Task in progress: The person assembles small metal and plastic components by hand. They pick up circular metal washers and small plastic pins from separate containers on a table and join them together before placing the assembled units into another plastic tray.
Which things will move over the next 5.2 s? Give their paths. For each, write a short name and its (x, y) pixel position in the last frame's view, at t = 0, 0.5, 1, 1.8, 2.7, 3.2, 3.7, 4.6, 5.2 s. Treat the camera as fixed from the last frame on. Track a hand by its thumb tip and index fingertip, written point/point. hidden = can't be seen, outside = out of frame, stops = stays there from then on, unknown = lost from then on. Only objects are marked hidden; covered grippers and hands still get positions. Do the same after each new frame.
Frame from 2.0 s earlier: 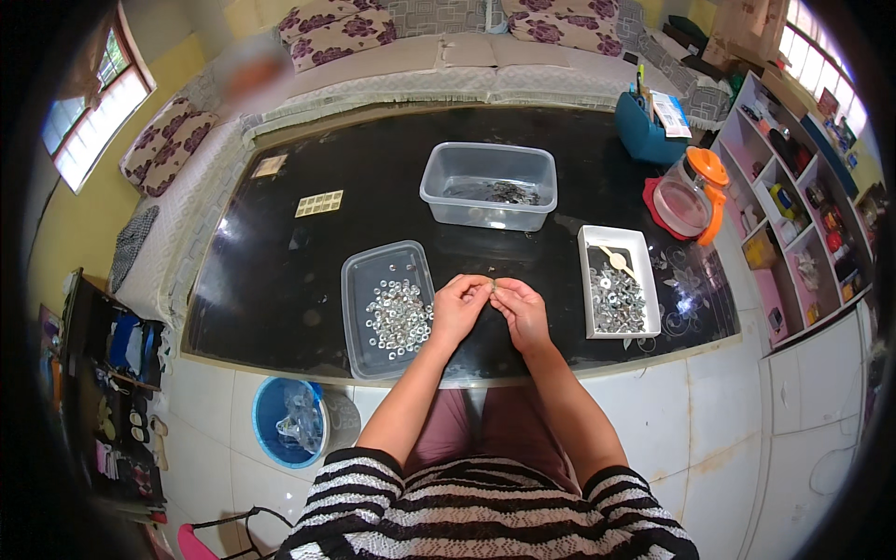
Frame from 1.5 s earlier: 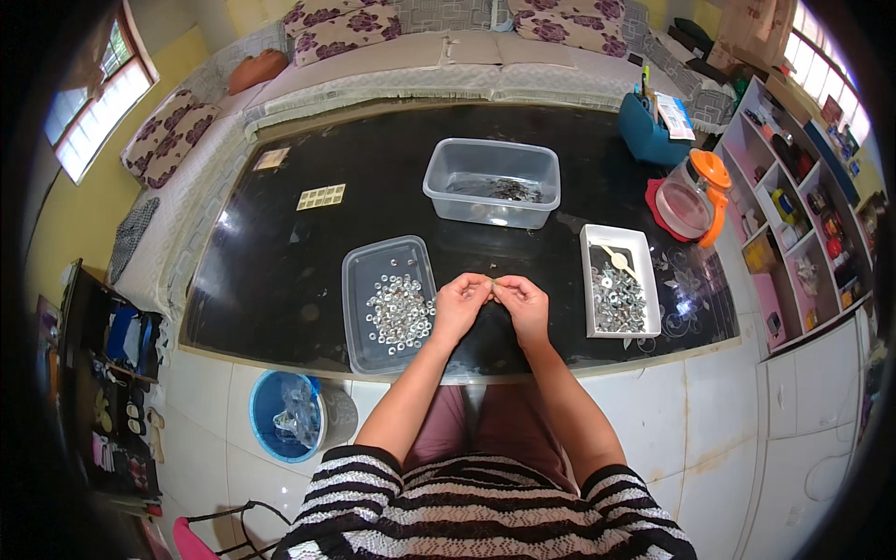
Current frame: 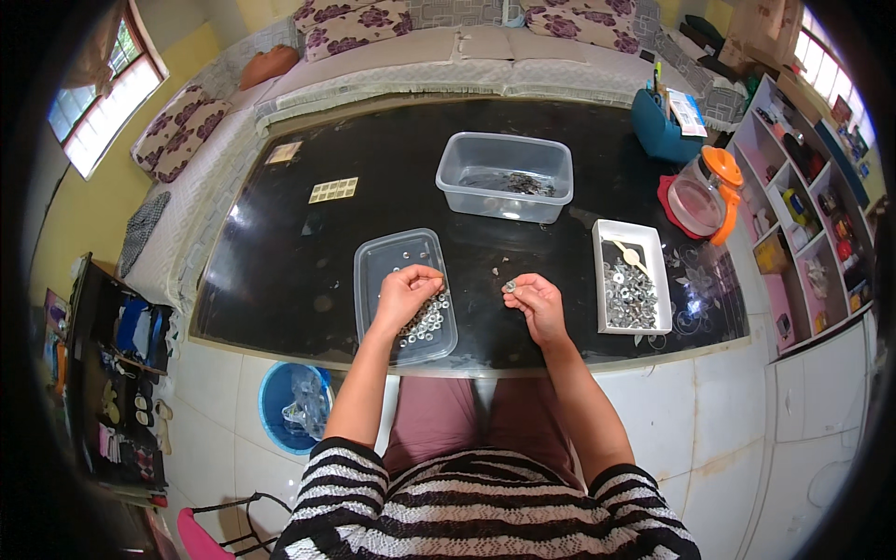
small metal bolt with washer: (508, 287) (527, 290) (520, 294) stops
left hand: (438, 283)/(438, 279) (507, 297)/(508, 284) (510, 301)/(507, 287) stops
right hand: (517, 288)/(515, 282) (533, 291)/(532, 286) (528, 294)/(528, 289) (525, 299)/(525, 295) (521, 299)/(523, 292) (521, 295)/(517, 296) (521, 295)/(515, 304) stops

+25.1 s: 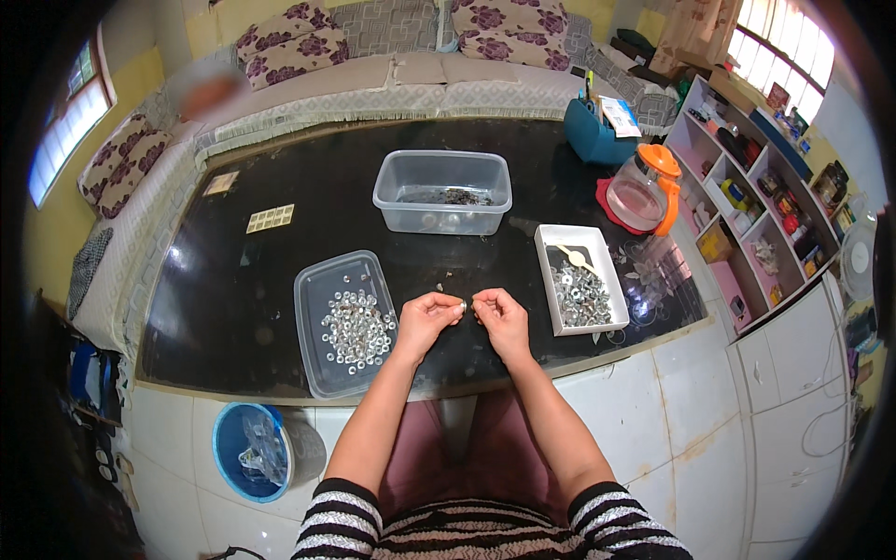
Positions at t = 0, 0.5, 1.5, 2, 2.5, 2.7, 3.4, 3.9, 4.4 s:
left hand: (460, 309)/(459, 303) (456, 309)/(454, 302) (469, 243)/(469, 240) (490, 289)/(490, 285) (489, 289)/(489, 285) (488, 289)/(489, 285) (550, 285)/(549, 278) (551, 292)/(549, 285) (556, 278)/(558, 272)
right hand: (476, 303)/(477, 300) (489, 324)/(490, 319) (485, 329)/(485, 325) (576, 302)/(577, 297) (593, 296)/(593, 290) stops

